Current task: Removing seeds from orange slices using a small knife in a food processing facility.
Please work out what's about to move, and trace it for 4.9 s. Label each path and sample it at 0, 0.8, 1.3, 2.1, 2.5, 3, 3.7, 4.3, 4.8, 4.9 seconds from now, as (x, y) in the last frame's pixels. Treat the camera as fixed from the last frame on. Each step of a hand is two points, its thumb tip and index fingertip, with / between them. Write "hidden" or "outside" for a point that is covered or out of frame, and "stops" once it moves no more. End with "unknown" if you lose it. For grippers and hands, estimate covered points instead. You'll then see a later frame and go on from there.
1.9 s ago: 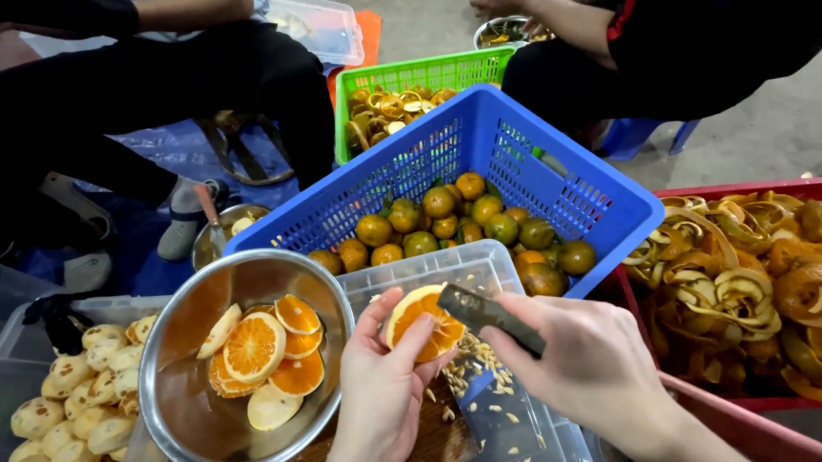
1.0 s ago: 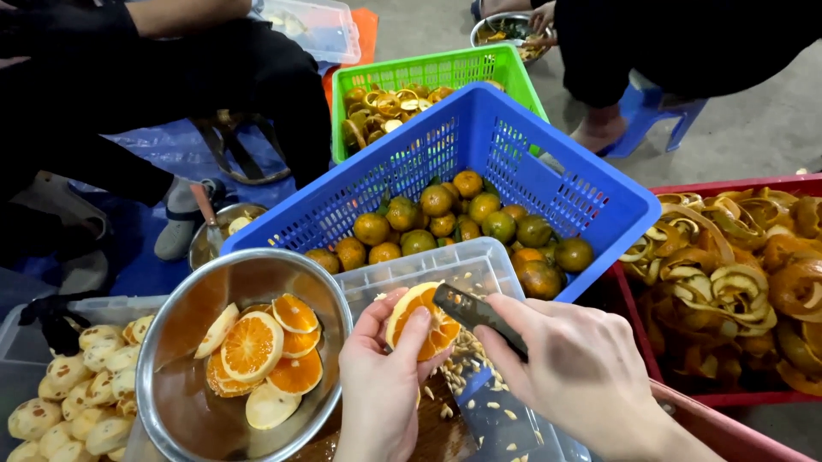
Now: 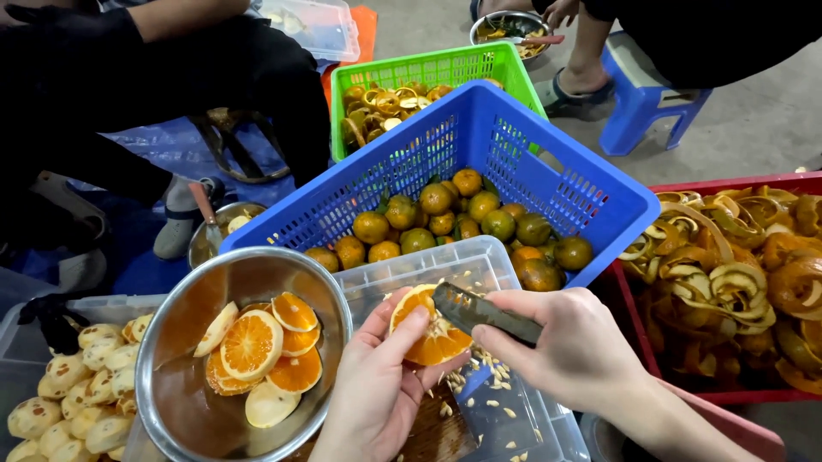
small dark knife: (488, 314) (498, 318) (501, 322) (500, 337) (485, 310) (483, 314) (490, 313) (494, 310) (481, 321) (480, 322)
peeled orange slice: (430, 326) (428, 320) (432, 320) (427, 322) (423, 320) (407, 319) (424, 326) stops
left hand: (421, 308)/(415, 293) (418, 302)/(426, 291) (417, 307)/(427, 296) (416, 304)/(421, 291) (412, 310)/(417, 302) (388, 311)/(393, 310) (405, 303)/(423, 301) (407, 305)/(424, 298) (418, 311)/(427, 296) (420, 311)/(429, 296)
right hand: (482, 331)/(485, 328) (496, 330)/(495, 316) (489, 345)/(495, 336) (507, 342)/(524, 346) (490, 339)/(506, 325) (489, 339)/(507, 327) (486, 333)/(484, 314) (486, 331)/(485, 306) (484, 334)/(491, 318) (484, 333)/(488, 314)

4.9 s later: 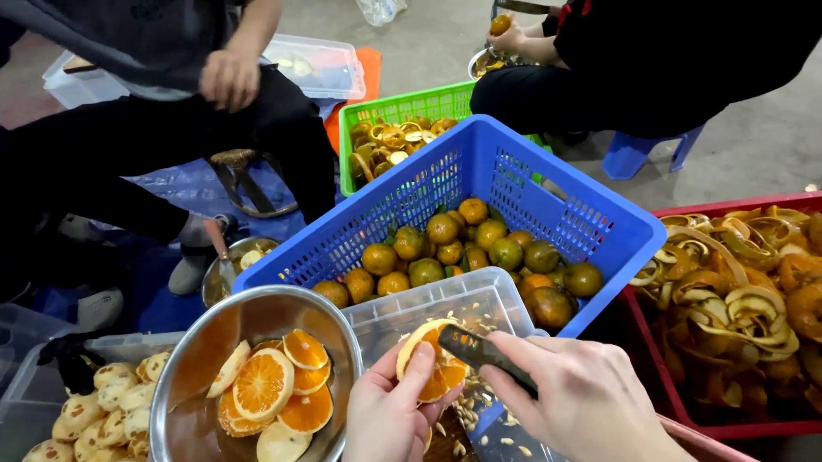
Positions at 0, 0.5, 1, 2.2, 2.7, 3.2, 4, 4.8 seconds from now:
small dark knife: (489, 357) (528, 318) (525, 318) (476, 379) (462, 378) (449, 378) (443, 381) (481, 323)
peeled orange slice: (433, 361) (423, 355) (287, 379) (304, 400) stops
peeled orange slice: hidden (396, 448) (396, 448) (425, 436) (384, 378) (370, 378) (389, 367) (403, 355)
left hand: (429, 346)/(437, 330) (427, 341)/(431, 327) (283, 351)/(289, 351) (409, 448)/(414, 411) (394, 370)/(384, 339) (385, 364)/(376, 333) (397, 349)/(386, 319) (417, 339)/(410, 322)
right hand: (494, 368)/(497, 348) (527, 339)/(529, 319) (525, 339)/(521, 322) (500, 397)/(502, 382) outside (472, 399)/(453, 375) (468, 404)/(454, 382) (484, 344)/(478, 338)

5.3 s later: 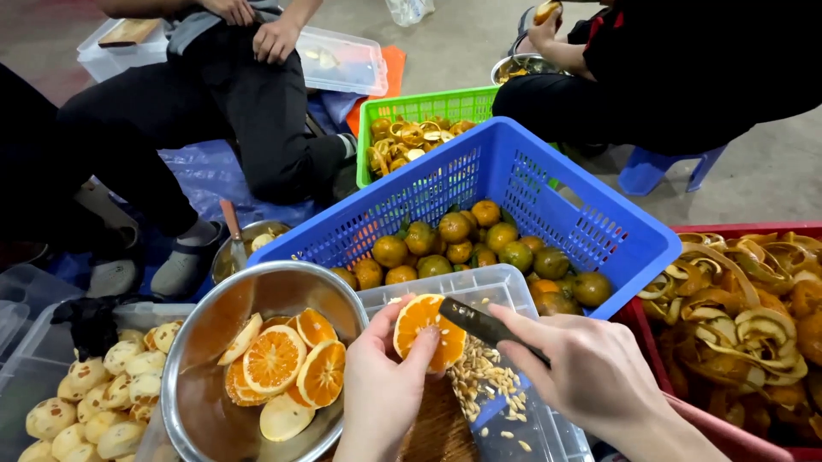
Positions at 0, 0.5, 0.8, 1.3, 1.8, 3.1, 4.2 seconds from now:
small dark knife: (492, 330) (500, 329) (499, 331) (496, 340) (493, 345) (492, 352) (508, 338)
peeled orange slice: (429, 332) (437, 336) (436, 334) (441, 340) (441, 347) (441, 352) (444, 340)
left hand: (435, 330)/(419, 298) (438, 332)/(426, 299) (440, 334)/(424, 299) (440, 335)/(428, 296) (441, 342)/(431, 299) (438, 349)/(433, 307) (438, 340)/(441, 309)
right hand: (510, 350)/(492, 306) (517, 347)/(497, 306) (517, 351)/(499, 311) (519, 357)/(504, 327) (522, 362)/(503, 330) (518, 365)/(504, 338) (523, 353)/(511, 324)

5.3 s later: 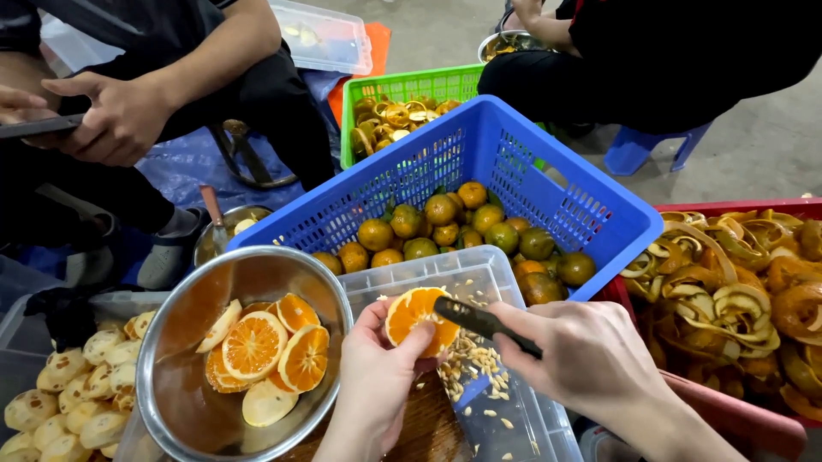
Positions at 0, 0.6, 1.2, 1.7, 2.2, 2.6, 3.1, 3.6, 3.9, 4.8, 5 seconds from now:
small dark knife: (485, 325) (482, 342) (486, 322) (481, 326) (490, 322) (490, 324) (499, 319) (483, 336) (497, 325) (487, 344) (504, 318)
right hand: (506, 343)/(496, 319) (503, 352)/(491, 328) (507, 338)/(500, 317) (502, 338)/(493, 318) (511, 338)/(507, 318) (512, 338)/(508, 319) (517, 334)/(511, 318) (505, 348)/(497, 327) (514, 339)/(502, 315) (512, 352)/(512, 347) (522, 334)/(516, 317)

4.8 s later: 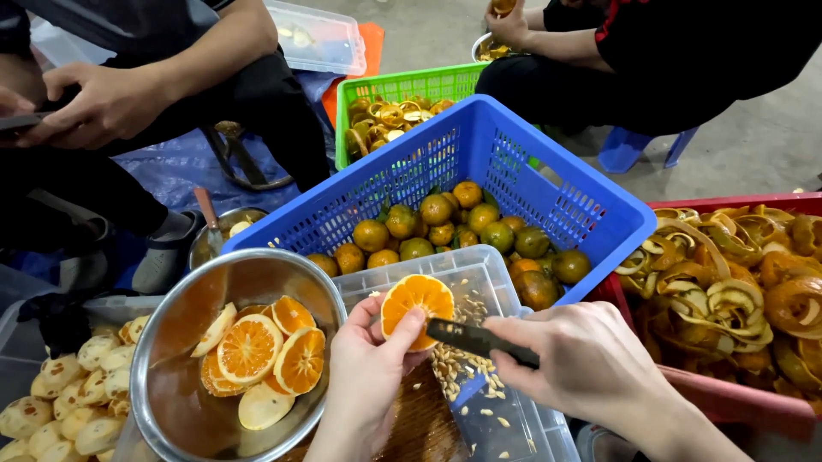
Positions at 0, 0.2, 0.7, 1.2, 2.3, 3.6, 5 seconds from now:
small dark knife: (482, 341) (498, 315) (483, 328) (481, 322) (488, 319) (486, 330) (490, 336)
left hand: (419, 310)/(405, 298) (421, 311)/(405, 298) (427, 317)/(413, 304) (422, 317)/(392, 309) (414, 304)/(403, 287) (417, 307)/(402, 290) (409, 311)/(387, 292)
right hand: (506, 348)/(506, 344) (516, 331)/(510, 314) (504, 342)/(502, 326) (495, 342)/(491, 317) (506, 336)/(501, 314) (506, 343)/(503, 326) (510, 350)/(500, 331)

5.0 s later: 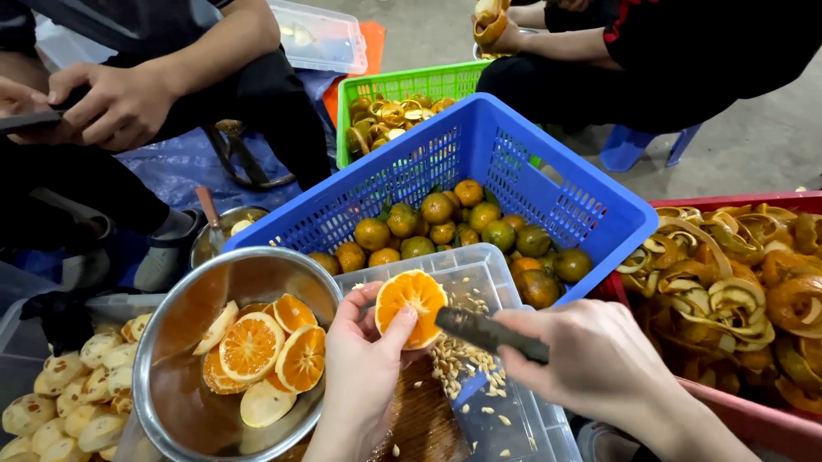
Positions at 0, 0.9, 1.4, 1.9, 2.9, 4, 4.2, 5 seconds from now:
small dark knife: (492, 335) (488, 335) (498, 326) (497, 335) (507, 308) (498, 313) (485, 310) (464, 304)
peeled orange slice: (411, 309) (419, 310) (408, 307) (412, 305) (431, 300) (429, 291) (416, 289) (409, 296)
left hand: (410, 309)/(389, 290) (422, 311)/(404, 288) (412, 308)/(395, 281) (406, 297)/(401, 277) (414, 307)/(419, 283) (426, 327)/(422, 300) (410, 307)/(391, 284) (403, 300)/(390, 276)
right hand: (511, 349)/(501, 329) (509, 349)/(501, 331) (518, 343)/(508, 320) (516, 344)/(506, 319) (520, 329)/(508, 306) (486, 325)/(483, 326) (479, 322)/(459, 313) (481, 321)/(475, 295)

